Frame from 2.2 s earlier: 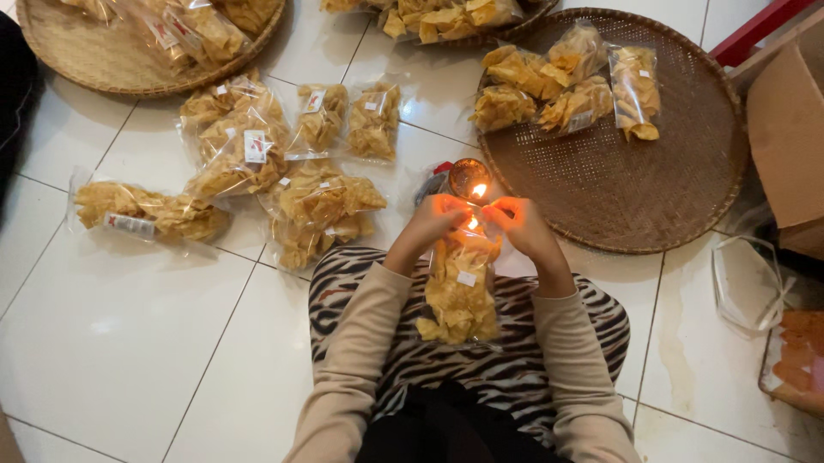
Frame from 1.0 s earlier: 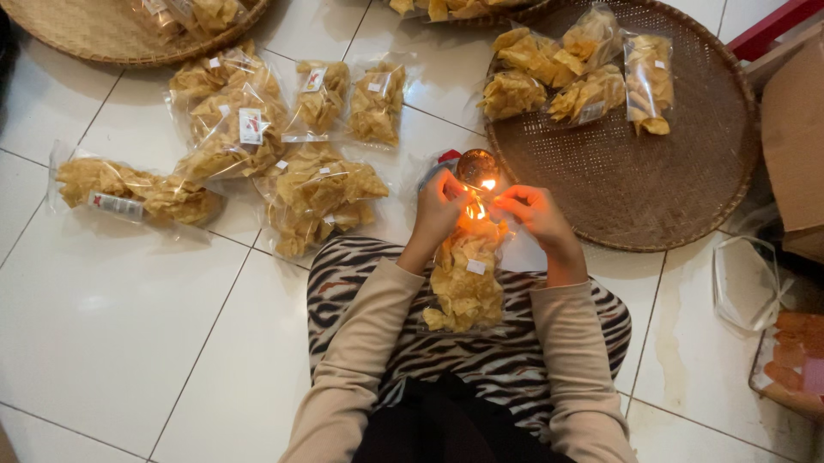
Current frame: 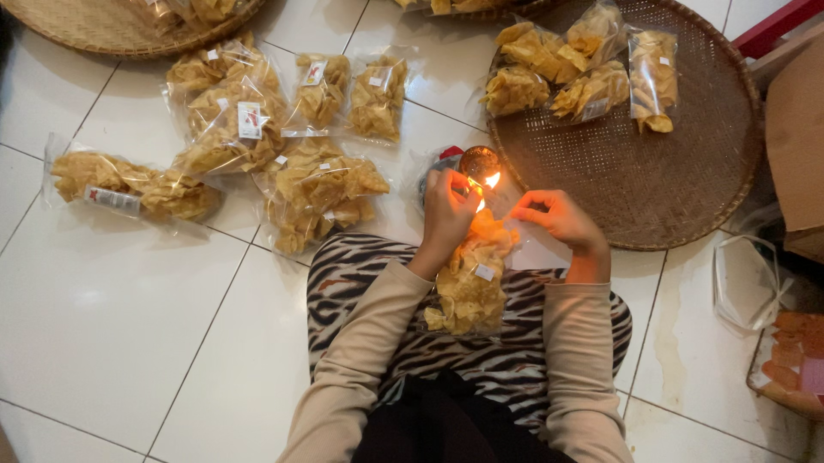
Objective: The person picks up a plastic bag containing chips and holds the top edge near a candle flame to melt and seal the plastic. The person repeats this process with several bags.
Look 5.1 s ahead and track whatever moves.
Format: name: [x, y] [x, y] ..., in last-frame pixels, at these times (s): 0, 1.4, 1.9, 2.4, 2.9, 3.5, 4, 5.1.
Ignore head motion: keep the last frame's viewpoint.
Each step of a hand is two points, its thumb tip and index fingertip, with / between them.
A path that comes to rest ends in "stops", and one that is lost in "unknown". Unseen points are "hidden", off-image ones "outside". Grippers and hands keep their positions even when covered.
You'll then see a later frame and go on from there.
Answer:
clear plastic bag of chips: [471, 274] [479, 281] [480, 285] [480, 295] [480, 300] [471, 274] [474, 268] [473, 264]
left hand: [476, 191]/[464, 186] [484, 195]/[474, 194] [484, 197]/[475, 198] [482, 210]/[476, 210] [475, 205]/[475, 211] [466, 195]/[455, 201] [458, 185]/[450, 191] [449, 182]/[441, 189]
right hand: [516, 214]/[514, 218] [526, 229]/[527, 232] [529, 234]/[529, 238] [517, 239]/[501, 207] [507, 229]/[508, 231] [497, 205]/[495, 206] [497, 197]/[492, 204] [497, 194]/[498, 201]

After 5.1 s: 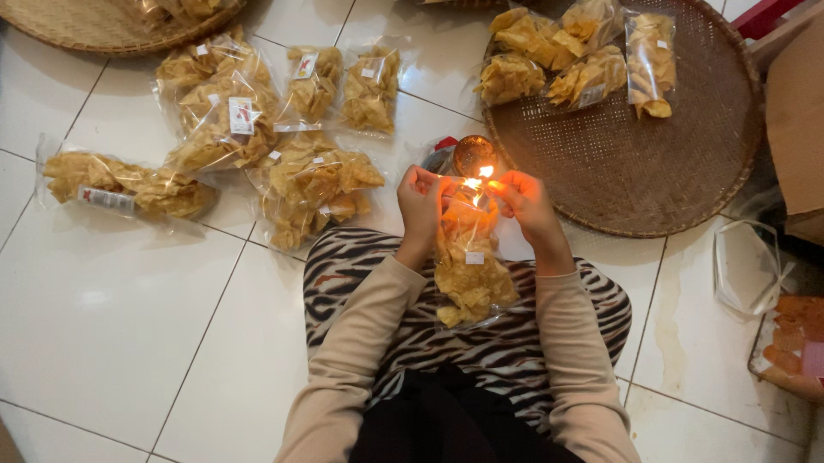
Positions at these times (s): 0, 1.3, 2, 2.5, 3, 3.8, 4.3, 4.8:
clear plastic bag of chips: [471, 257] [472, 259] [471, 264] [470, 264] [469, 266] [483, 282] [420, 270] [273, 114]
left hand: [445, 175]/[437, 182] [427, 183]/[422, 193] [426, 190]/[416, 203] [425, 192]/[416, 204] [426, 196]/[416, 207] [470, 211]/[450, 219] [366, 193]/[369, 211] [264, 180]/[271, 178]
right hand: [494, 186]/[495, 193] [495, 188]/[495, 189] [493, 188]/[498, 190] [490, 186]/[497, 188] [488, 188]/[493, 190] [532, 206]/[531, 201] [577, 203]/[579, 203] [570, 204]/[571, 203]

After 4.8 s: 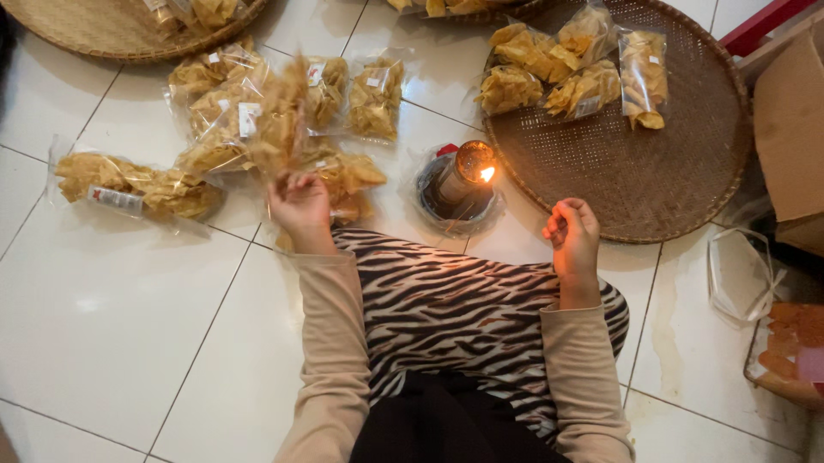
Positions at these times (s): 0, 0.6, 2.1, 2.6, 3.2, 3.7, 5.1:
clear plastic bag of chips: [281, 118] [299, 124] stops
clear plastic bag of chips: [509, 90] [509, 90] [509, 90] [525, 147] [580, 210] [546, 441] [482, 336]
dark brown round woven tray: [618, 116] [619, 119] [627, 133] [632, 140] stops
left hand: [269, 183]/[277, 180] [304, 175]/[305, 168] [307, 168]/[307, 164] [308, 166]/[309, 163] [317, 161]/[320, 159] [473, 284]/[503, 270] [494, 273]/[499, 264]
right hand: [564, 206]/[565, 205] [524, 208]/[524, 196] [502, 185]/[517, 188] [539, 176]/[544, 180] [624, 192]/[626, 190] [651, 343]/[634, 340] [553, 252]/[539, 259]

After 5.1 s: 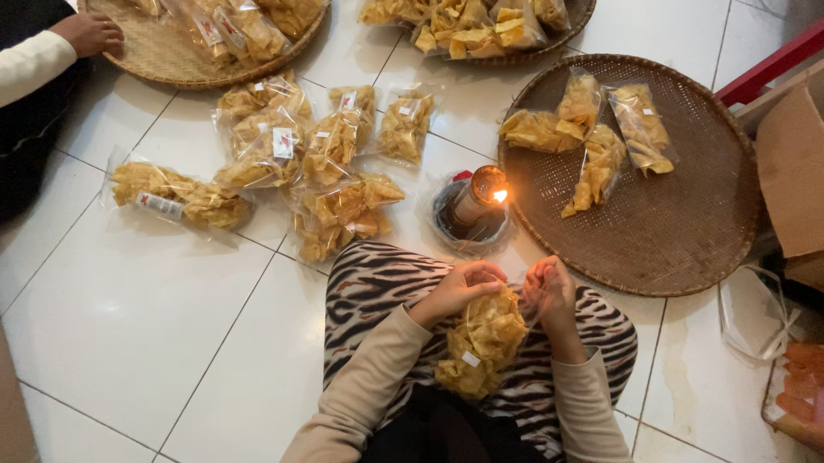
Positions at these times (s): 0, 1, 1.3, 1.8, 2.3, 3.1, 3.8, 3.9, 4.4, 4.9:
right hand: [553, 267]/[540, 275] [539, 267]/[536, 281] [536, 267]/[532, 281] [534, 266]/[531, 281] [533, 267]/[529, 281] [532, 267]/[528, 279] [531, 267]/[528, 281] [530, 269]/[527, 281] [525, 271]/[522, 284] [524, 268]/[521, 281]

